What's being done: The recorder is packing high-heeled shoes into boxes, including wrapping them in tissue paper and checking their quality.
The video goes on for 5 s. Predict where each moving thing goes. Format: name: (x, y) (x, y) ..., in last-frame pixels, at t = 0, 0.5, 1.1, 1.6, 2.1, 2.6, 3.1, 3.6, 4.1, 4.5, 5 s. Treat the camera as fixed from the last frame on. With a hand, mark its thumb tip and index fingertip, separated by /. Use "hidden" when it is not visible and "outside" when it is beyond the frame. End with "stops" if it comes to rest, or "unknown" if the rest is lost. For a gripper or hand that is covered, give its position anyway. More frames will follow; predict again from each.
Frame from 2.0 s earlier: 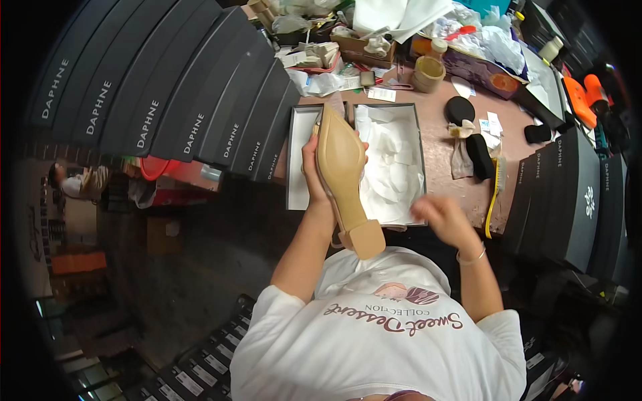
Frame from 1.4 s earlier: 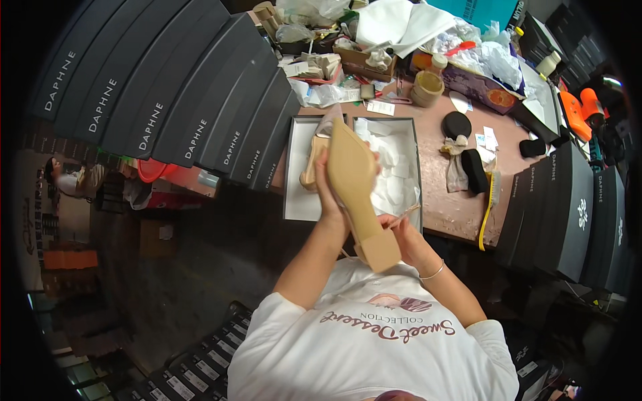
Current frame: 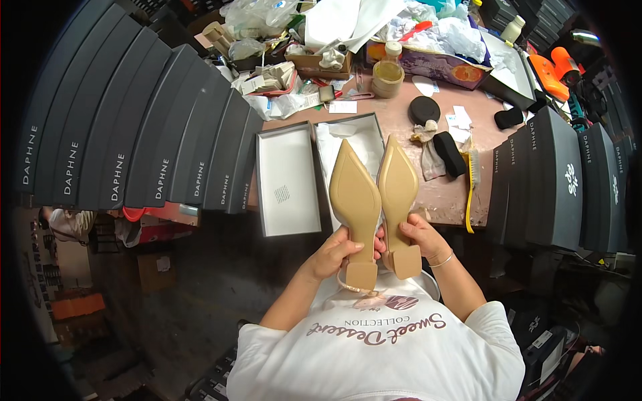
pink pointed high-heeled shoe: (399, 204) (392, 202) (423, 167) (422, 190) stops
pink pointed high-heeled shoe: (357, 211) (354, 210) (311, 188) (323, 186) (332, 214) (328, 231) (329, 233) (292, 181) (275, 150) stops
white tissue shoe bag: (356, 143) (356, 143) (356, 143) (356, 143) (356, 143) (356, 143) (356, 143) (356, 143) (355, 171) (343, 172) (348, 215)
small cream wiping cloth: (425, 130) (425, 130) (425, 130) (427, 129) (389, 242) (389, 245) (408, 184) (421, 129) (427, 87) stops
left hand: (361, 243)/(377, 229) (356, 229)/(367, 212) (340, 207)/(330, 185) (342, 207)/(338, 198) (358, 235)/(356, 225) (351, 245)/(349, 237) (351, 245)/(351, 241) (311, 196)/(307, 194) (357, 194)/(338, 161) (326, 181)/(342, 173) (312, 201)/(316, 184)
right hand: (402, 224)/(385, 222) (397, 209)/(380, 211) (428, 182)/(429, 173) (434, 131)/(437, 120) (385, 254)/(381, 239) (395, 253)/(387, 242) (378, 287)/(384, 282) (412, 159)/(416, 143) (355, 158)/(354, 154) (380, 176)/(379, 137) (357, 192)/(356, 175)

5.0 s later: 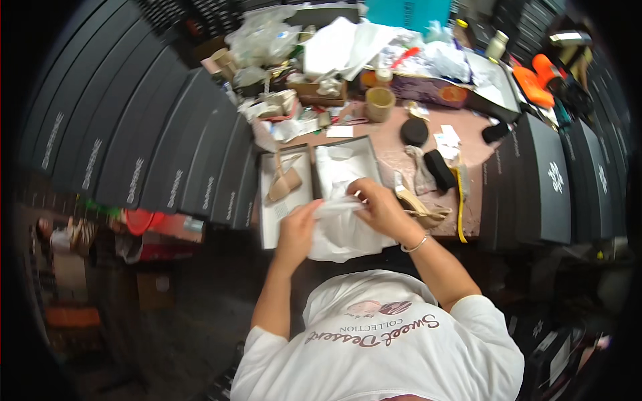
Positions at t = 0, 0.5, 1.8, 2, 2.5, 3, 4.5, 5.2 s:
pink pointed high-heeled shoe: (414, 204) (420, 206) (404, 209) (407, 197) (425, 208) (415, 185) hidden (418, 192)
pink pointed high-heeled shoe: (279, 170) (279, 170) (279, 170) (279, 170) (279, 170) (279, 170) (280, 152) (377, 211)
white tissue shoe bag: (346, 228) (356, 219) (391, 191) (399, 182) (415, 198) (414, 184) stops
white tissue shoe bag: (346, 172) (346, 172) (346, 172) (346, 172) (346, 172) (359, 207) (328, 235) (358, 255)
left hand: (313, 215)/(317, 199) (325, 204)/(331, 195) (392, 241)/(404, 229) (393, 251)/(406, 242) (424, 279)/(436, 273) (363, 197)/(362, 192) (341, 223)/(346, 214) (376, 228)/(378, 212)
right hand: (354, 206)/(353, 190) (421, 227)/(420, 193) (407, 209)/(388, 201) (388, 215)/(387, 201) (410, 221)/(411, 202) (418, 211)/(416, 199) (290, 193)/(285, 166) (393, 265)/(394, 232)

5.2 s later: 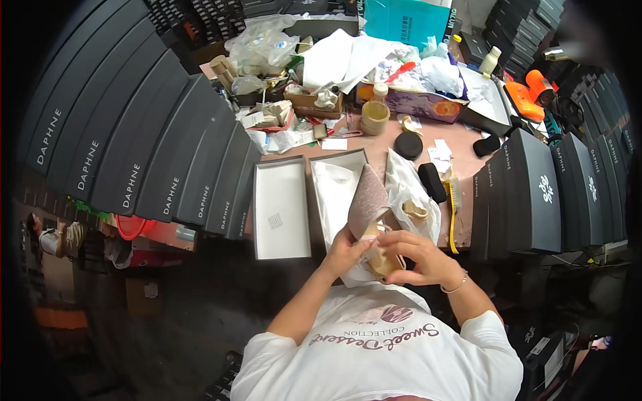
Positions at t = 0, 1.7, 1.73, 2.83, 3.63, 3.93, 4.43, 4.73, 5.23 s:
pink pointed high-heeled shoe: (373, 224) (388, 250) (388, 237) (396, 250) (422, 253) (421, 244) (426, 227) (383, 266) (388, 223)
white tissue shoe bag: (356, 267) (370, 209) (373, 187) (379, 206) (405, 231) (411, 225) (436, 220) (373, 255) (378, 208)
left hand: (372, 241)/(373, 225) (357, 207)/(366, 195) (347, 200)/(354, 188) (305, 202)/(308, 184) (351, 198)/(358, 179) (360, 200)/(366, 183) (389, 262)/(402, 250) (321, 188)/(320, 178) (370, 256)/(369, 235)
right hand: (389, 276)/(390, 244) (404, 278)/(377, 239) (403, 274)/(378, 236) (379, 261)/(364, 234) (439, 274)/(393, 244) (439, 269)/(393, 242) (405, 239)/(401, 214) (384, 299)/(371, 261) (379, 255)/(372, 235)

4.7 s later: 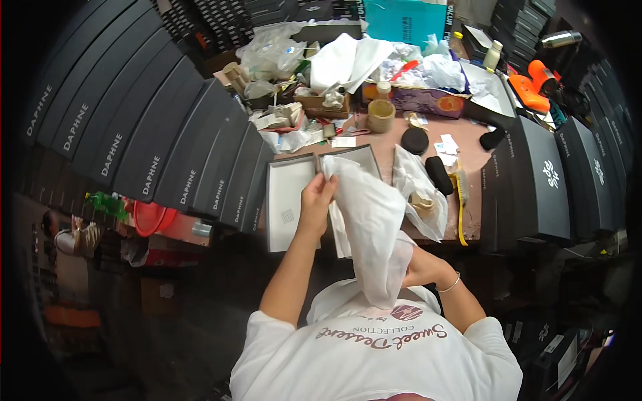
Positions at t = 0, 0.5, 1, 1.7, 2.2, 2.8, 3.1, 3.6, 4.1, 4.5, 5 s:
pink pointed high-heeled shoe: (381, 241) (387, 203) (406, 204) (480, 179) (478, 175) (478, 175) (478, 175) (478, 175) (478, 175) (478, 175) (482, 182)
white tissue shoe bag: (371, 229) (372, 185) (396, 187) (478, 171) (475, 169) (475, 169) (475, 169) (475, 169) (475, 169) (475, 169) (479, 175)
large white wrapping sheet: (349, 191) (349, 191) (349, 191) (354, 198) (327, 187) (389, 167) (340, 171) (341, 109) (361, 173) (371, 179) (375, 177)
left hand: (329, 177)/(329, 170) (375, 241)/(373, 219) (383, 250)/(395, 242) (359, 220)/(362, 206) (259, 173)/(259, 167) (339, 212)/(341, 178) (296, 192)/(297, 182) (251, 194)/(240, 183) (291, 231)/(266, 219) (348, 216)/(346, 201) (357, 221)/(358, 203)
right hand: (389, 285)/(377, 246) (385, 242)/(379, 223) (401, 221)/(395, 199) (469, 202)/(473, 191) (384, 179)/(375, 167) (346, 186)/(337, 174) (387, 221)/(390, 176) (423, 132)/(408, 124) (347, 195)/(335, 162) (389, 229)/(392, 231) (487, 172)/(488, 166)

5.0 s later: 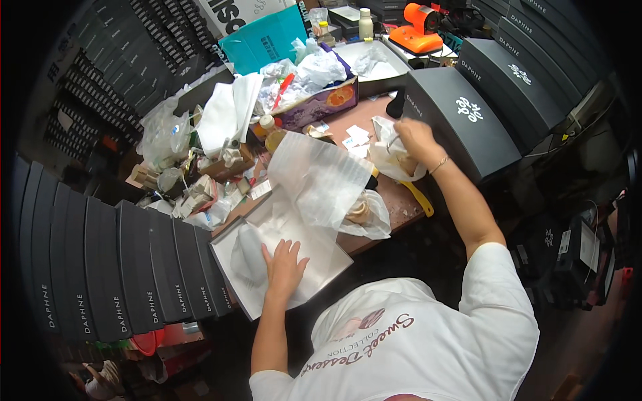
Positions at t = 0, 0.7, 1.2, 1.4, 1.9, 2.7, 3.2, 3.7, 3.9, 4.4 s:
pink pointed high-heeled shoe: (400, 156) (395, 156) (407, 154) (404, 157) (404, 160) (377, 130) (292, 251) (291, 252) (291, 242) hidden
white tissue shoe bag: (365, 214) (365, 214) (365, 214) (365, 214) (365, 214) (365, 214) (365, 214) (365, 214) (365, 214) (354, 202)
white tissue shoe bag: (394, 151) (393, 142) (404, 145) (400, 149) (399, 153) (372, 125) (289, 247) (290, 249) (289, 238) hidden
large white wrapping sheet: (299, 211) (299, 196) (299, 196) (299, 196) (299, 196) (303, 221) (311, 215) (305, 221) (299, 225) (313, 218)
left hand: (306, 258)/(297, 242) (383, 160)/(372, 145) (388, 146)/(392, 138) (392, 152)/(394, 147) (388, 161)/(387, 155) (296, 275)/(285, 264) (292, 298)/(288, 304) (259, 257)/(264, 251) (243, 267)/(242, 261) (296, 252)/(276, 238)
right hand: (403, 140)/(401, 134) (406, 170)/(404, 165) (400, 167)/(403, 168) (395, 159)/(399, 161) (403, 161)/(402, 140) (395, 153)/(385, 135) (321, 263)/(303, 244) (326, 266)/(305, 247) (321, 261)/(306, 247) (335, 242)/(325, 233)

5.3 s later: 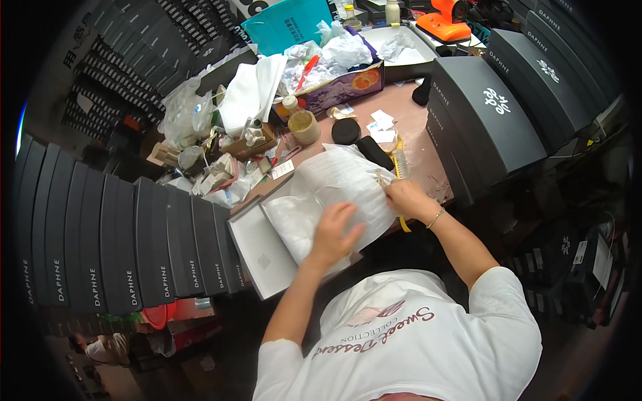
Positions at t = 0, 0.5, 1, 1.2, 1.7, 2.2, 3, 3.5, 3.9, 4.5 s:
pink pointed high-heeled shoe: (375, 181) (366, 177) (355, 193) (349, 225) (343, 230) (315, 230) (338, 257) (289, 228) (321, 204) (352, 186)
white tissue shoe bag: (358, 165) (359, 175) (348, 189) (346, 224) (311, 223) (293, 271) (297, 279) (282, 267) (295, 258) (265, 258)
large white wrapping sheet: (326, 200) (307, 215) (243, 246) stops
left hand: (356, 225)/(349, 204) (370, 233)/(352, 226) (313, 185)/(333, 175) (272, 217)/(281, 208) (257, 232)/(264, 220) (314, 238)/(308, 219) (333, 246)/(318, 227) (277, 217)/(260, 213) (280, 233)/(268, 199) (280, 301)/(247, 266)
right hand: (385, 196)/(391, 191) (368, 190)/(372, 174) (396, 196)/(386, 190) (390, 219)/(381, 218) (398, 219)/(385, 212) (366, 281)/(351, 261) (341, 246)/(336, 209) (346, 296)/(315, 246) (355, 257)/(339, 236) (376, 239)/(369, 222)

